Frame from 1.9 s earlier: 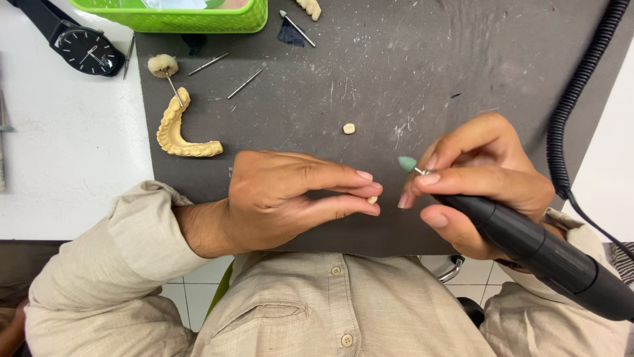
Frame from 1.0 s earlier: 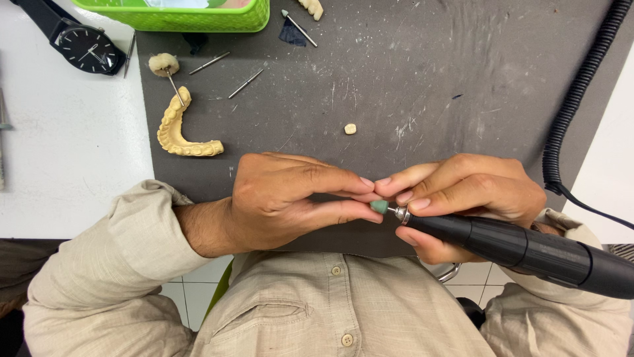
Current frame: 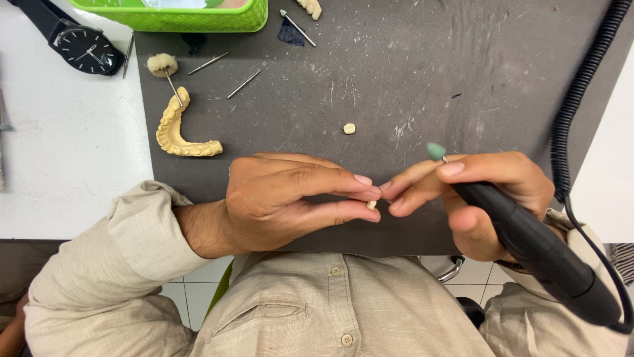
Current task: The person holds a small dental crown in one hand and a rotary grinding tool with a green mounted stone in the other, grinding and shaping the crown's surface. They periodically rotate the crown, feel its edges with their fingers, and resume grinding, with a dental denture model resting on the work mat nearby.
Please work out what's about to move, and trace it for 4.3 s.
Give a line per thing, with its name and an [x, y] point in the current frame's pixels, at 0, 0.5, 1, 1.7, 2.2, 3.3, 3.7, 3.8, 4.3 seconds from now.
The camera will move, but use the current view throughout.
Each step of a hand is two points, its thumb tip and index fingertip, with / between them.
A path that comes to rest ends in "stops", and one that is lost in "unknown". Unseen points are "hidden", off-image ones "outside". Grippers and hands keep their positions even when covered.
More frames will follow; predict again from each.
small ivory dental crown: [371, 204] [369, 182] [366, 161] [377, 40] outside outside outside outside [385, 10]
black rotary grinder with green stone: [525, 238] [482, 218] [476, 188] [478, 65] outside outside outside outside [487, 48]
left hand: [367, 217]/[360, 181] [366, 210]/[367, 183] [358, 169]/[364, 137] [384, 277]/[408, 248] [380, 339]/[490, 317] unknown
right hand: [463, 216]/[450, 166] [387, 203]/[406, 164] [384, 164]/[404, 122] [391, 37]/outside outside outside outside outside [396, 11]/outside

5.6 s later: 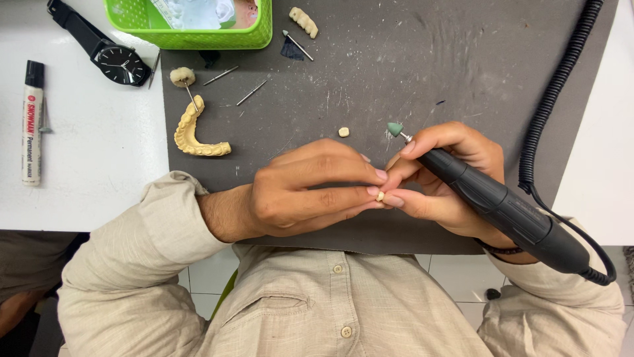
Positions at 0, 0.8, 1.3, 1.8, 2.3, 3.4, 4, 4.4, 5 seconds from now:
small ivory dental crown: [380, 196] [374, 203] [380, 204] [380, 208] [381, 210] [387, 216] stops
black rotary grinder with green stone: [492, 202] [495, 213] [500, 215] [501, 216] [502, 212] [527, 237] [521, 240] [516, 242] [513, 240]
left hand: [371, 205]/[377, 190] [370, 218]/[364, 205] [366, 221]/[366, 205] [372, 219]/[381, 200] [376, 223]/[386, 197] [383, 227]/[381, 206] stops
right hand: [395, 193]/[408, 152] [393, 203]/[405, 158] [400, 202]/[414, 158] [398, 205]/[409, 160] [396, 206]/[407, 159] [436, 235]/[451, 209] [425, 247]/[431, 218] [420, 246]/[426, 218] [418, 243]/[424, 216]

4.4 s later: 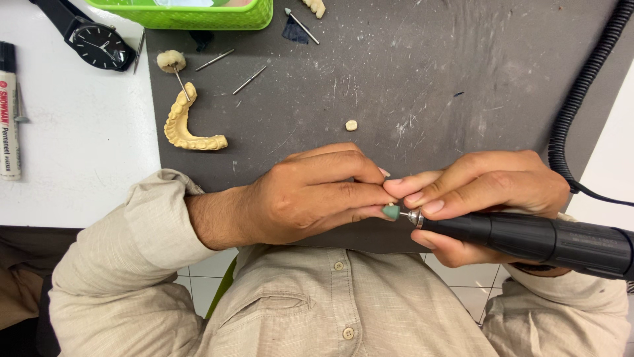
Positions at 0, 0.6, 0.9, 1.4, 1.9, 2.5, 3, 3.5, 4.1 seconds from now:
black rotary grinder with green stone: [520, 235] [517, 233] [518, 232] [522, 229] [544, 224] [539, 237] [532, 237] stops
right hand: [422, 236]/[429, 209] [419, 234]/[427, 207] [420, 234]/[427, 205] [424, 231]/[429, 205] [455, 220]/[462, 197] [437, 230]/[445, 207] [433, 233]/[437, 206] [433, 233]/[440, 208] [432, 228]/[440, 205]

